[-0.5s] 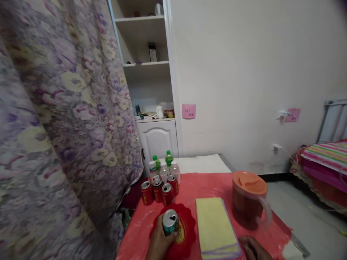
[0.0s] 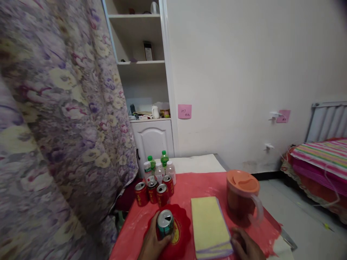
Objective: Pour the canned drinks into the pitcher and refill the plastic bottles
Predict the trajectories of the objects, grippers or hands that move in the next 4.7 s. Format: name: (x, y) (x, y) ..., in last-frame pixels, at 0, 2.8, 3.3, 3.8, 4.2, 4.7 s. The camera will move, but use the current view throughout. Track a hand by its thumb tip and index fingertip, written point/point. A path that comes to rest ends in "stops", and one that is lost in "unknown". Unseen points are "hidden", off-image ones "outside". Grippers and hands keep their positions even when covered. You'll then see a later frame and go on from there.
plastic pitcher with orange lid: (242, 197) (251, 193) (255, 202) (238, 210) (225, 210) (219, 211)
right hand: (233, 237)/(231, 230) (276, 190)/(281, 206) (283, 192)/(288, 203) (260, 194)/(266, 208) (244, 193)/(250, 210) (235, 194)/(242, 213)

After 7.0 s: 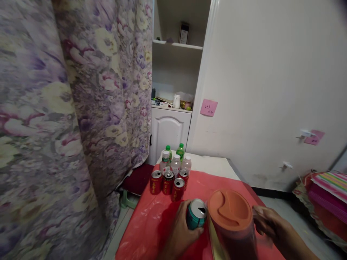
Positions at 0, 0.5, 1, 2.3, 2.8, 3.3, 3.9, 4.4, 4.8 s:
teal drink can: (196, 214) (195, 215) (195, 216) (193, 217) (193, 217) stops
left hand: (196, 232)/(198, 205) (196, 232)/(196, 206) (197, 234)/(196, 206) (194, 235)/(193, 207) (193, 235)/(192, 207) (192, 236)/(191, 209) stops
right hand: (256, 206)/(266, 228) (252, 205)/(264, 225) (251, 206)/(263, 224) (249, 205)/(261, 223) (248, 204)/(261, 221) stops

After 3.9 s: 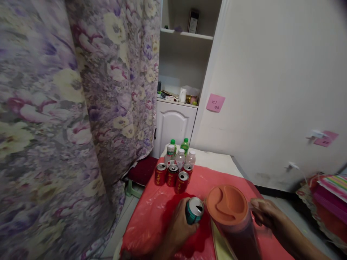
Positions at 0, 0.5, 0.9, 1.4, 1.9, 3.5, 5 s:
right hand: (251, 200)/(263, 217) (251, 201)/(263, 218) (252, 200)/(264, 218) (251, 201)/(264, 219) (250, 200)/(263, 218) (250, 198)/(263, 217) (264, 206)/(268, 224)

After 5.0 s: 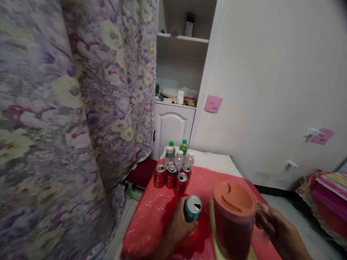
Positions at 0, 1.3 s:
plastic pitcher with orange lid: (234, 217) (258, 206)
right hand: (261, 205)/(265, 222) (294, 207)/(297, 225)

